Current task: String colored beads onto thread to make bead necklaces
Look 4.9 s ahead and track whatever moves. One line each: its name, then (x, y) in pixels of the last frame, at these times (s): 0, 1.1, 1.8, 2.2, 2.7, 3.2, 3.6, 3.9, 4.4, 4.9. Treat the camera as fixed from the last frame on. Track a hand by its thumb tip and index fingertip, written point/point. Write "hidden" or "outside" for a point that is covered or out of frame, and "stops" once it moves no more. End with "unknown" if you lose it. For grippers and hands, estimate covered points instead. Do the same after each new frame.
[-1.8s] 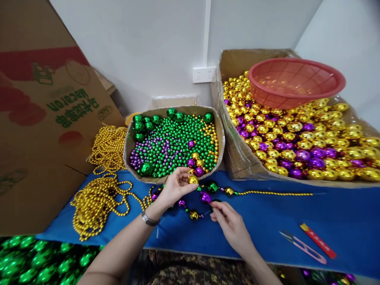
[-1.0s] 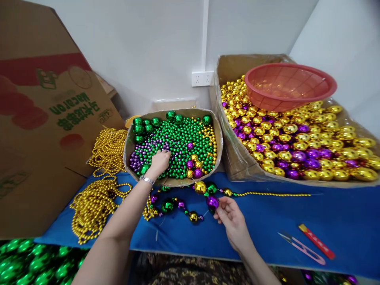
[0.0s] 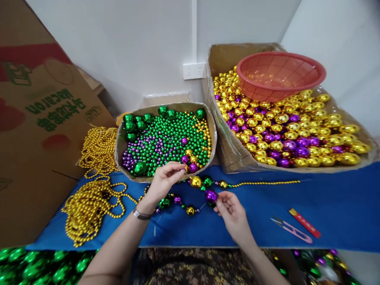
green, gold and purple bead necklace: (178, 200) (166, 201) (165, 201) (182, 210) (170, 196) (184, 211) stops
long beading needle: (203, 188) (235, 190) (263, 186) (324, 186) (337, 197) (265, 186) (227, 180) (234, 184) (227, 180) (225, 182)
large gold bead: (195, 182) (221, 202) (241, 210) (241, 208) (211, 198) (214, 200) stops
large purple bead: (211, 196) (227, 209) (224, 210) (223, 211) (195, 197) (201, 204) stops
small purple bead: (183, 170) hidden hidden (254, 206) (220, 198) (225, 205) stops
left hand: (185, 171)/(185, 166) (237, 187)/(238, 190) (236, 216)/(240, 195) (213, 211)/(218, 198) (188, 199)/(189, 191) (184, 186)/(185, 179) (184, 161)/(184, 156) (189, 160)/(187, 153) (184, 156)/(185, 149) (182, 158)/(185, 151)
right hand: (217, 198)/(218, 195) (240, 199)/(234, 189) (261, 199)/(251, 197) (311, 188)/(307, 192) (330, 188)/(324, 193) (271, 197)/(264, 191) (237, 200)/(230, 196) (242, 201)/(234, 196) (239, 199)/(231, 194) (237, 199)/(230, 195)

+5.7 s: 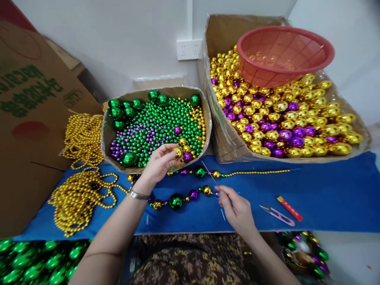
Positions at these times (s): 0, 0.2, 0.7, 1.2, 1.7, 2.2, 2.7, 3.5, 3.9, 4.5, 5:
long beading needle: (210, 174) (206, 175) (210, 173) (208, 175) (191, 178) (195, 179) (202, 185) (203, 173) (208, 171) (207, 171) (209, 174)
medium gold bead: (178, 152) (178, 155) (179, 157) (153, 161) stops
large green bead: (129, 160) (129, 160) (129, 160) (126, 159) (169, 155) (177, 163) (192, 177) (209, 181) (215, 181) stops
left hand: (176, 151)/(178, 146) (177, 152)/(179, 149) (185, 154)/(186, 150) (139, 157)/(135, 147) (163, 150)/(165, 146) (182, 166)/(177, 154) (199, 186)/(187, 158) (174, 142)/(176, 140) (198, 137)/(202, 139) (195, 151)/(197, 150) (199, 156)/(200, 154)
right hand: (222, 193)/(215, 187) (218, 193)/(212, 188) (222, 192)/(215, 187) (220, 193)/(215, 188) (206, 194)/(200, 190) (209, 193)/(202, 189) (210, 194)/(205, 191) (218, 193)/(214, 192) (223, 194)/(218, 193) stops

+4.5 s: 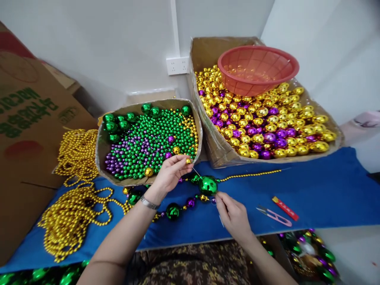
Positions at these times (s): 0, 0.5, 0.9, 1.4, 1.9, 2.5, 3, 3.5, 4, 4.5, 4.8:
long beading needle: (201, 177) (203, 180) (228, 173) (235, 175) (216, 180) (211, 179) (204, 176) (203, 179) (208, 186) (226, 201) (227, 205)
large green bead: (208, 186) (211, 188) (235, 184) (244, 186) (225, 190) (219, 189) (212, 186) (212, 187) (214, 191) (223, 208) (222, 208)
small gold bead: (188, 162) (192, 166) (210, 183) hidden hidden hidden hidden hidden hidden hidden hidden
small gold bead: hidden hidden hidden hidden hidden hidden (191, 161) (191, 167) (204, 179) hidden hidden
left hand: (188, 159)/(189, 158) (191, 164)/(193, 162) (210, 186)/(211, 180) (263, 255)/(279, 255) (187, 140)/(189, 138) (193, 136)/(195, 132) (190, 160)/(190, 158) (194, 168)/(192, 164) (204, 180)/(202, 174) (224, 206)/(226, 207) (230, 208)/(233, 207)
right hand: (218, 197)/(213, 198) (220, 199)/(215, 199) (242, 196)/(236, 197) (253, 198)/(248, 201) (236, 201)/(232, 204) (229, 200)/(225, 203) (222, 198)/(217, 198) (222, 200)/(216, 197) (225, 201)/(219, 201) (234, 209)/(228, 201) (234, 208)/(229, 203)

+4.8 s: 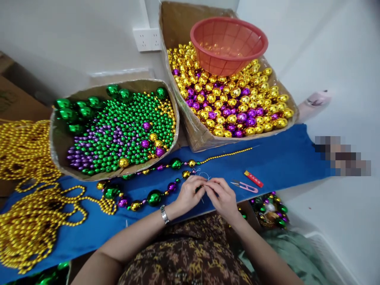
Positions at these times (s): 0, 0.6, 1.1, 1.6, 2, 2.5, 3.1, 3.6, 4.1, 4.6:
green, gold and purple bead necklace: (155, 198) (154, 198) (154, 199) (151, 198) (144, 202) (135, 194) (130, 196) (137, 201) (134, 193) (134, 197)
long beading needle: (204, 184) (220, 179) (232, 160) (260, 156) (270, 157) (261, 165) (278, 167) (282, 176) (286, 167) (292, 167)
large gold bead: (186, 174) (186, 174) (186, 174) (185, 182) (184, 188) (174, 188) (181, 187) hidden hidden hidden
large purple bead: (172, 187) (172, 187) (172, 187) (168, 186) (172, 188) (161, 187) (168, 186) (162, 194) (153, 191) (153, 198)
large green bead: (199, 188) (199, 187) (201, 188) (203, 189) (202, 182) (195, 181) (201, 181) (203, 184) (194, 184) (192, 185)
small gold bead: hidden hidden (210, 187) (208, 186) (214, 180) (207, 179) (212, 180) (207, 192) (199, 185) (197, 185)
left hand: (207, 186)/(209, 186) (208, 186)/(211, 186) (211, 189)/(213, 187) (209, 196)/(207, 179) (170, 192)/(173, 179) (148, 189)/(156, 179) (153, 189)/(157, 177) (209, 196)/(207, 183) (197, 194)/(192, 181) (197, 194)/(190, 176)
right hand: (210, 185)/(205, 182) (213, 181)/(208, 181) (220, 178)/(215, 179) (244, 173)/(240, 172) (251, 172)/(245, 169) (244, 172)/(242, 170) (260, 168)/(257, 169) (264, 178)/(262, 177) (262, 167)/(261, 168) (274, 165)/(271, 166)

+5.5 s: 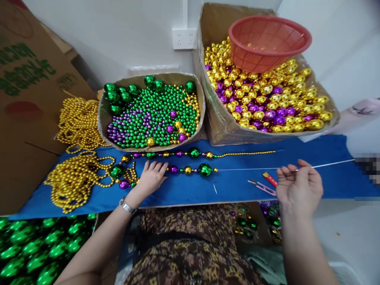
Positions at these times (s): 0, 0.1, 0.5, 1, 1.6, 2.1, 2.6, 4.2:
long beading needle: (330, 165) (329, 165) (316, 157) (255, 169) (250, 169) (228, 164) (203, 164) (210, 169)
large purple bead: (182, 138) (182, 138) (182, 138) (182, 138) (182, 138) (183, 133) (192, 144) (205, 158)
left hand: (165, 175)/(169, 164) (165, 175)/(168, 163) (173, 170)/(176, 161) (156, 141)/(152, 137) (164, 137)/(162, 130) (189, 132)/(186, 130) (190, 137)/(192, 136) (210, 158)/(202, 144)
right hand: (304, 162)/(301, 161) (302, 162)/(298, 161) (278, 163)/(276, 159) (249, 171)/(243, 170) (244, 170)/(238, 171) (227, 176)/(220, 171) (216, 180)/(209, 175) (219, 181)/(212, 177)

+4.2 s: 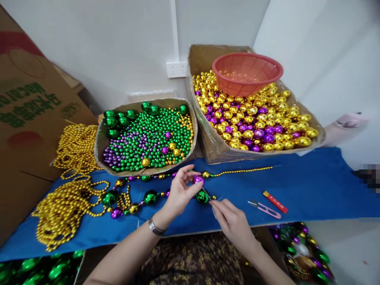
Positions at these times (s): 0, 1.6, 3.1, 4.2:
long beading needle: (206, 193) (213, 187) (222, 187) (215, 189)
large purple bead: (199, 181) (219, 196) (230, 199) (222, 200)
left hand: (203, 182)/(195, 167) (76, 184)/(69, 177) (188, 158)/(188, 154) (204, 168)/(204, 166)
right hand: (215, 207)/(208, 202) (224, 210)/(220, 206) (236, 209)/(231, 209) (230, 209)/(223, 208)

